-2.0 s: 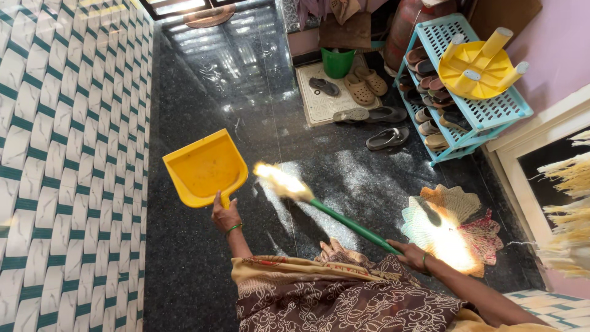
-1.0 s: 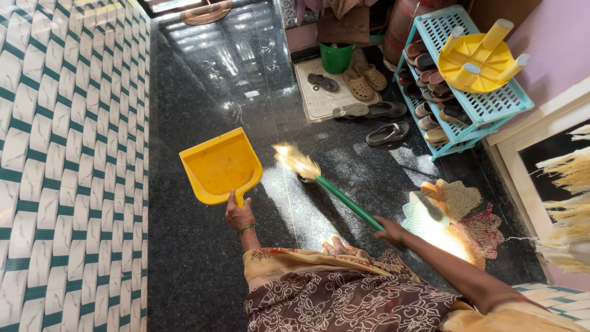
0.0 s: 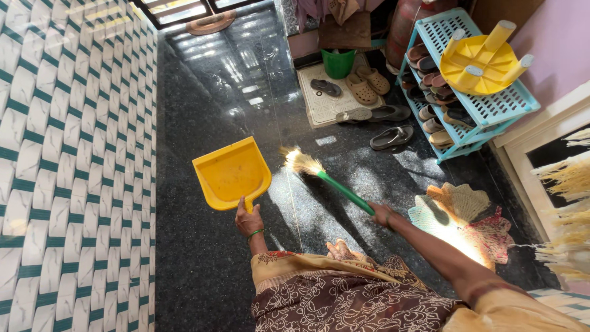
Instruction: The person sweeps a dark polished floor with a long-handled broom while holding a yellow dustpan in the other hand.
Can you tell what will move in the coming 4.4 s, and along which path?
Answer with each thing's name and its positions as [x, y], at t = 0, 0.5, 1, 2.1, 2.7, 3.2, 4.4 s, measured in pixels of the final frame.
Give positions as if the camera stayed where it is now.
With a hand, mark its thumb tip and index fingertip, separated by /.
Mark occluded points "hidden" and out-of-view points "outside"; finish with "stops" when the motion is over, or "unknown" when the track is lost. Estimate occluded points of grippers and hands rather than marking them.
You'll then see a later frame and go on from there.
yellow plastic dustpan: [232, 173] [233, 172] [238, 169] [238, 174] [233, 178] [235, 180] [236, 187]
grass broom with green handle: [327, 179] [332, 224] [331, 182] [337, 189] [345, 160] [338, 187] [332, 207]
left hand: [258, 205]/[241, 197] [260, 203]/[243, 194] [264, 203]/[247, 194] [264, 206]/[248, 197] [260, 211]/[243, 203] [262, 213]/[245, 204] [264, 219]/[247, 209]
right hand: [370, 217]/[366, 205] [385, 245]/[383, 247] [367, 225]/[365, 207] [377, 236]/[373, 217] [367, 195]/[368, 178] [396, 218]/[393, 211] [367, 237]/[369, 244]

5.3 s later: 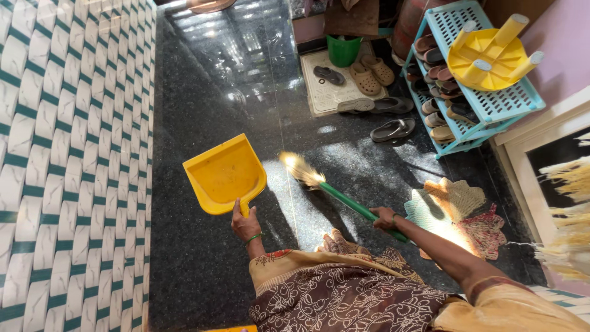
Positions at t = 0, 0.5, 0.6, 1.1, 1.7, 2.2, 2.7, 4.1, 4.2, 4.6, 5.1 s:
yellow plastic dustpan: [226, 174] [216, 184] [209, 189] [205, 191] [214, 182] [221, 177] [215, 188] [232, 176] [230, 175] [231, 175] [226, 184]
grass broom with green handle: [332, 192] [291, 217] [286, 209] [315, 180] [354, 221] [334, 188] [348, 140] [363, 193] [359, 195] [337, 202] [361, 227]
left hand: [254, 208]/[237, 199] [246, 218]/[228, 209] [242, 221]/[223, 213] [239, 222]/[220, 215] [246, 215]/[227, 206] [251, 211]/[233, 202] [245, 221]/[227, 213] [260, 209]/[242, 200] [261, 208]/[241, 198] [259, 208]/[240, 195] [255, 217]/[236, 205]
right hand: [372, 227]/[365, 206] [320, 238]/[313, 221] [314, 228]/[310, 216] [333, 200]/[333, 205] [407, 256]/[397, 236] [382, 224]/[373, 213] [358, 171]/[362, 161] [384, 237]/[385, 229] [378, 235]/[377, 223] [376, 232]/[373, 236] [396, 272]/[392, 259]

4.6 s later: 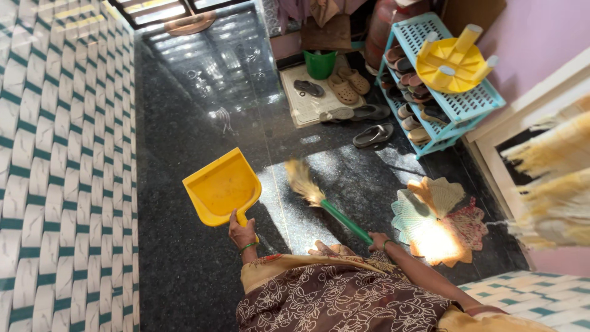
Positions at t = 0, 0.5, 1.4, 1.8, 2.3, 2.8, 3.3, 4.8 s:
yellow plastic dustpan: [223, 187] [218, 197] [219, 197] [216, 197] [218, 195] [211, 196] [213, 195] [232, 199]
grass broom with green handle: [327, 207] [353, 228] [346, 226] [337, 209] [301, 216] [298, 196] [325, 205] [374, 224]
left hand: [253, 218]/[233, 207] [249, 228]/[230, 217] [245, 229]/[226, 221] [243, 228]/[225, 222] [245, 228]/[227, 221] [239, 232]/[221, 224] [241, 230]/[222, 223] [252, 235]/[236, 225]
right hand: [368, 233]/[365, 236] [390, 269]/[385, 256] [410, 265]/[400, 245] [392, 239]/[383, 225] [352, 249]/[342, 235] [317, 220]/[317, 217] [351, 244]/[350, 230] [402, 269]/[404, 257]

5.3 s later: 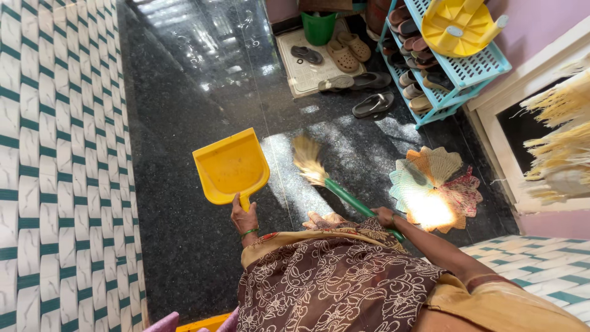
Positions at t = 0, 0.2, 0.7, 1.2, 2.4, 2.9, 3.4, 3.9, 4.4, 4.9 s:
yellow plastic dustpan: [231, 166] [227, 169] [221, 170] [219, 168] [224, 164] [227, 165] [235, 161] [231, 162] stops
grass broom with green handle: [336, 188] [335, 182] [364, 196] [330, 156] [315, 164] [340, 190] [336, 172] [359, 168] [346, 189] [331, 172]
right hand: [373, 215]/[365, 209] [370, 217]/[365, 207] [428, 216]/[414, 202] [375, 183]/[371, 175] [337, 189]/[340, 192] [403, 236]/[396, 224] [382, 201]/[381, 198] [392, 218]/[392, 209] [370, 228]/[373, 226] [364, 213]/[362, 204]

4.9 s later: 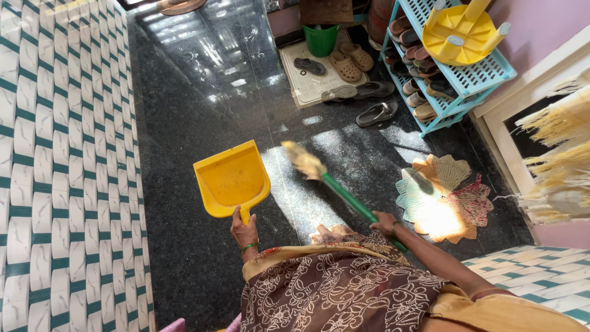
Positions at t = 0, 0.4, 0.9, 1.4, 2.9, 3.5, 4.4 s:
yellow plastic dustpan: [232, 179] [235, 177] [232, 171] [233, 172] [239, 163] [231, 154] [230, 157]
grass broom with green handle: [334, 185] [360, 160] [322, 143] [337, 159] [353, 201] [326, 180] [323, 172]
left hand: [254, 215]/[237, 205] [256, 213]/[240, 204] [254, 204]/[238, 196] [257, 203]/[240, 196] [263, 193]/[249, 185] [256, 186]/[242, 178] [254, 191]/[241, 181]
right hand: [368, 227]/[366, 217] [371, 193]/[375, 188] [359, 169]/[354, 156] [404, 177]/[388, 167] [394, 242]/[390, 234] [358, 213]/[360, 212] [355, 202]/[353, 195]

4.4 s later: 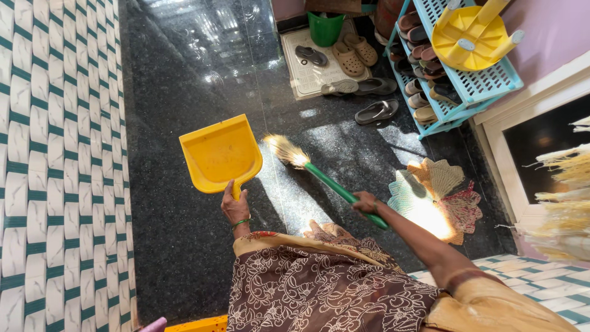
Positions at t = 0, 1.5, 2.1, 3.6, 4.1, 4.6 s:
yellow plastic dustpan: [221, 153] [210, 161] [207, 166] [209, 167] [210, 154] [218, 146]
grass broom with green handle: [318, 174] [288, 196] [305, 159] [339, 177] [336, 182] [349, 186]
left hand: [245, 191]/[231, 180] [236, 199]/[222, 189] [234, 204]/[219, 193] [236, 204]/[222, 194] [237, 191]/[223, 181] [244, 183]/[229, 173]
right hand: [349, 208]/[347, 200] [315, 217]/[310, 204] [318, 179]/[319, 183] [399, 224]/[388, 205] [363, 222]/[361, 207] [416, 225]/[405, 205]

